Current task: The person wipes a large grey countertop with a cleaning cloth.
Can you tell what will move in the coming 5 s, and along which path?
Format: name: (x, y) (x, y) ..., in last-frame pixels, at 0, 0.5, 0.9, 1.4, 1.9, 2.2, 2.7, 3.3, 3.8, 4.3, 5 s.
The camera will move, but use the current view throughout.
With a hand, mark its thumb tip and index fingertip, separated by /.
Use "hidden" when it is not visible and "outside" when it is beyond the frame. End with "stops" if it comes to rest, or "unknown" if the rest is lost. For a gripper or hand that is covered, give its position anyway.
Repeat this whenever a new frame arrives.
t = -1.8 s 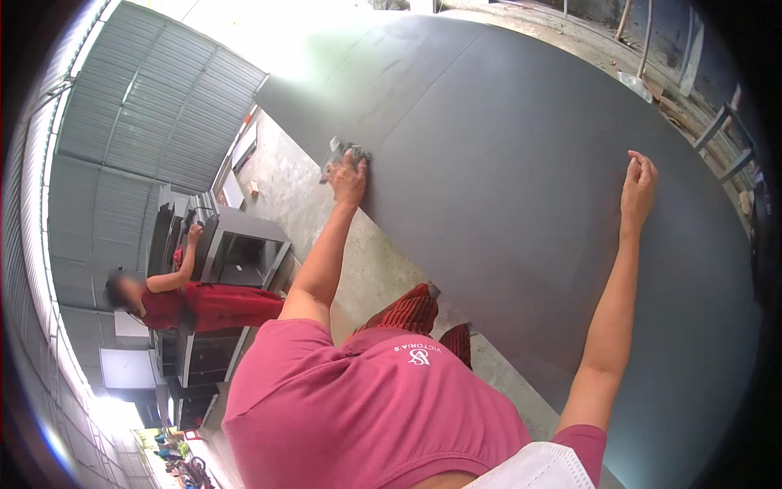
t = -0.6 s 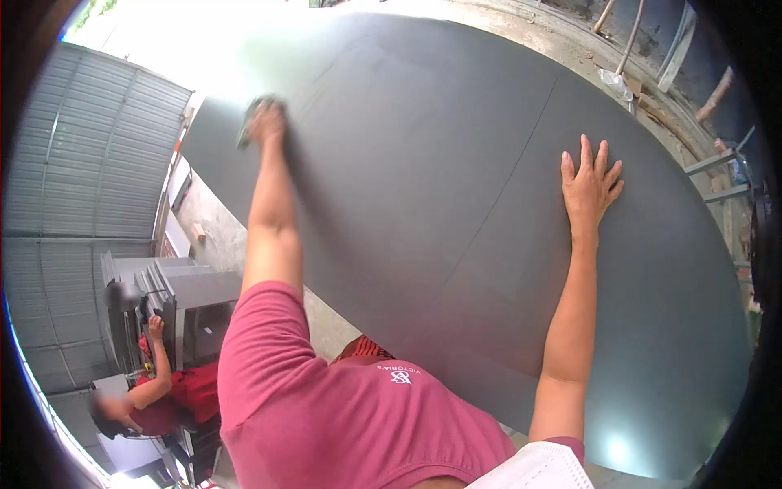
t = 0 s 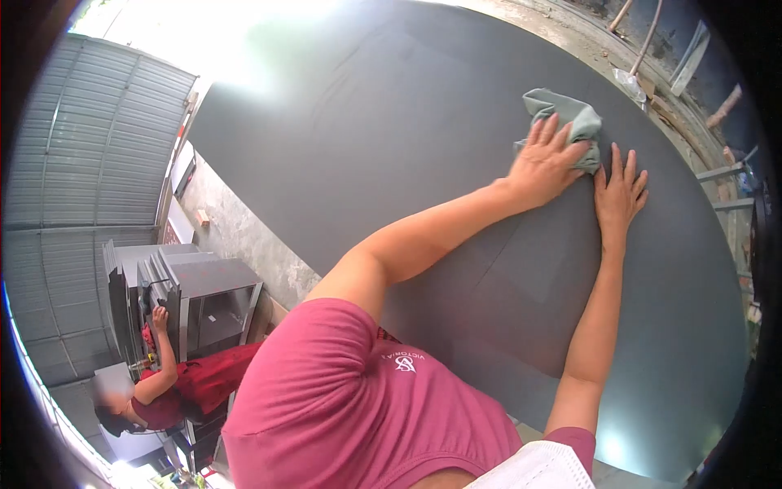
grey-green cleaning cloth: (565, 123) (284, 122) (455, 46) (227, 198) (379, 188) (298, 200) (244, 155) (186, 143) (191, 105) (306, 25) (221, 52)
left hand: (572, 168)/(578, 137) (315, 112)/(299, 108) (482, 69)/(464, 48) (236, 192)/(231, 188) (396, 226)/(386, 206) (323, 211)/(311, 195) (270, 156)/(260, 148) (201, 139)/(196, 136) (204, 101)/(201, 98) (323, 43)/(321, 28) (236, 47)/(233, 46)

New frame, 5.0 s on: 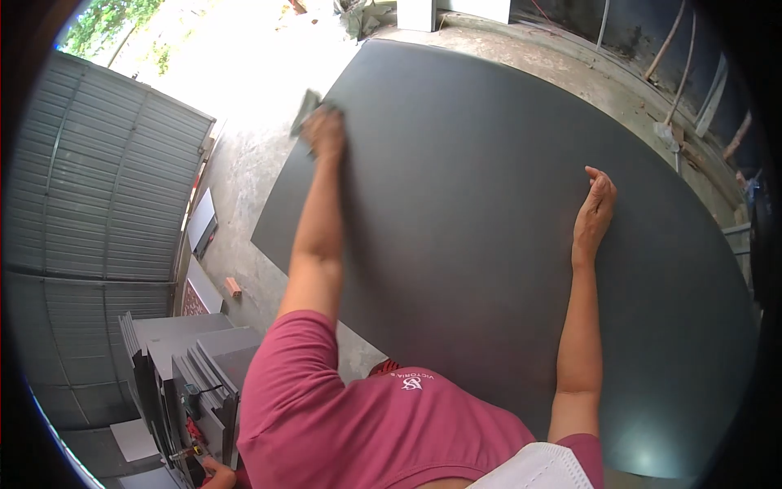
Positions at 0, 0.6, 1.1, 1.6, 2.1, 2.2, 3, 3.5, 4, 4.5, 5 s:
grey-green cleaning cloth: (310, 116) (488, 181) (346, 128) (352, 83) (260, 240) (263, 248) (427, 411) (280, 277) (430, 412) (497, 444) outside
left hand: (339, 113)/(328, 108) (503, 225)/(503, 197) (380, 133)/(367, 121) (384, 60)/(378, 55) (273, 235)/(265, 231) (277, 247)/(269, 243) (419, 413)/(415, 399) (261, 269)/(264, 267) (424, 408)/(428, 389) (495, 440)/(501, 429) outside/(507, 483)
right hand: (604, 177)/(588, 169) (598, 178)/(583, 173) (594, 170)/(583, 169) (588, 168)/(575, 166) (581, 187)/(574, 172) (578, 206)/(574, 190) (492, 482)/(489, 472) (447, 471)/(446, 466) (419, 472)/(422, 468) (428, 478)/(430, 476) outside/(511, 486)

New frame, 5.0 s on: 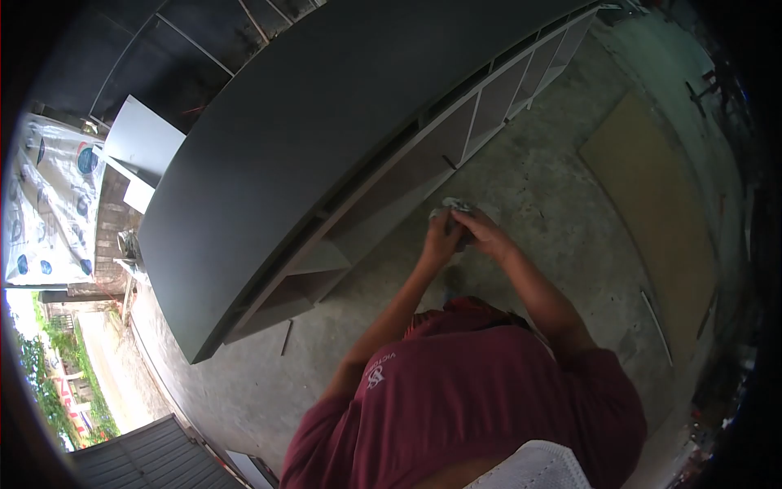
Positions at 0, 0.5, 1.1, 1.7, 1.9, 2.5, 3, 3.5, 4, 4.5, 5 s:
grey-green cleaning cloth: (455, 213) (458, 90) (242, 367) (250, 362) (217, 356) (201, 360) (186, 339) (136, 277) (148, 244) (235, 304) (182, 246)
left hand: (457, 226)/(448, 210) (337, 362)/(340, 361) (237, 371)/(240, 363) (247, 366)/(252, 363) (218, 360)/(220, 356) (203, 367)/(203, 360) (188, 344)/(187, 337) (139, 281)/(136, 275) (150, 248)/(150, 244) (234, 306)/(237, 305) (182, 249)/(185, 247)
right hand: (465, 205)/(453, 205) (448, 85)/(448, 85) (204, 357)/(199, 349) (186, 308)/(183, 293) (185, 308)/(182, 294) (185, 306)/(181, 294) (162, 295)/(159, 284) (146, 269)/(145, 259) (146, 267)/(146, 258) (148, 266)/(148, 255) (152, 264)/(152, 250)

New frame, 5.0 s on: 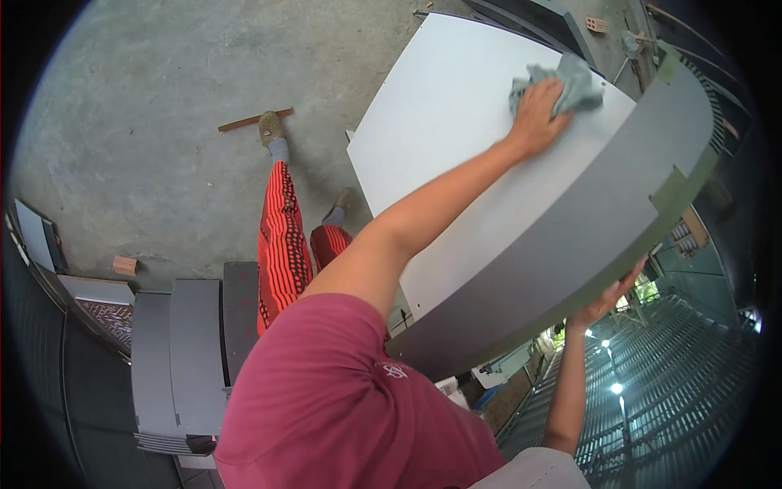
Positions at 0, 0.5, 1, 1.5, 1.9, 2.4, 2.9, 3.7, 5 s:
grey-green cleaning cloth: (562, 88) (365, 190) (478, 31) (359, 203) (374, 187) (646, 346) (521, 374) (575, 340) (551, 356)
left hand: (564, 116)/(553, 87) (378, 184)/(366, 185) (484, 37)/(479, 35) (367, 205)/(361, 209) (374, 177)/(368, 173) (609, 367)/(626, 347) (476, 405)/(494, 410) (429, 409)/(456, 413) (405, 446)/(419, 443)
right hand: (614, 279)/(636, 254) (592, 301)/(615, 282) (595, 298)/(616, 277) (601, 287)/(619, 264) (618, 283)/(634, 261) (621, 365)/(635, 346) (539, 371)/(545, 364) (557, 342)/(581, 336) (541, 352)/(554, 350)

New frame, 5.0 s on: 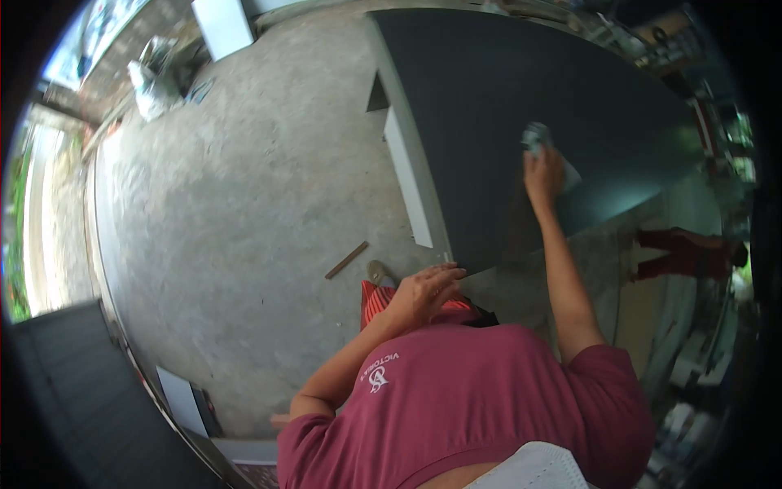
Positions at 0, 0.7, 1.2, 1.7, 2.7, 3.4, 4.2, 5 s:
grey-green cleaning cloth: (545, 149) (429, 44) (421, 38) (253, 73) (351, 23) (389, 5) (333, 41) (348, 1)
left hand: (455, 286)/(462, 270) (347, 401)/(339, 400) (227, 247)/(233, 248) (258, 89)/(253, 75) (344, 25)/(352, 24) (387, 6)/(389, 8) (340, 31)/(344, 37) outside
right hand: (529, 154)/(540, 145) (414, 49)/(423, 34) (413, 44)/(423, 35) (257, 63)/(268, 67) (428, 38)/(447, 41) (431, 39)/(448, 38) (434, 39)/(450, 38) outside

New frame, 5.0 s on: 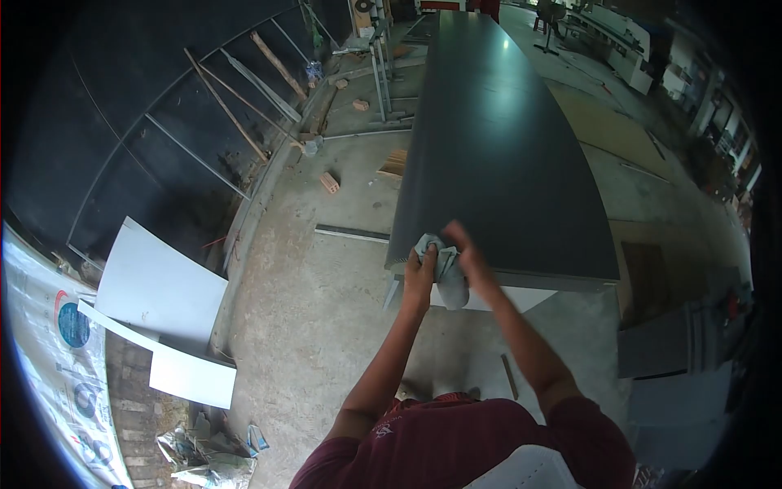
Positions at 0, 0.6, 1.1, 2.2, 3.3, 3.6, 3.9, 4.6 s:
grey-green cleaning cloth: (442, 267) (482, 248) (595, 257) (608, 240) (592, 191) (587, 174) (597, 185) (612, 200)
left hand: (431, 246)/(434, 244) (464, 230)/(443, 217) (471, 242)/(448, 224) (473, 241)/(453, 224) (548, 227)/(532, 212) (550, 213)/(534, 201) (574, 197)/(560, 189) (583, 192)/(571, 184)
right hand: (461, 247)/(460, 223) (485, 253)/(490, 235) (599, 255)/(608, 244) (613, 245)/(621, 234) (594, 199)/(597, 183) (590, 181)/(592, 167) (599, 192)/(598, 178) (615, 209)/(613, 192)

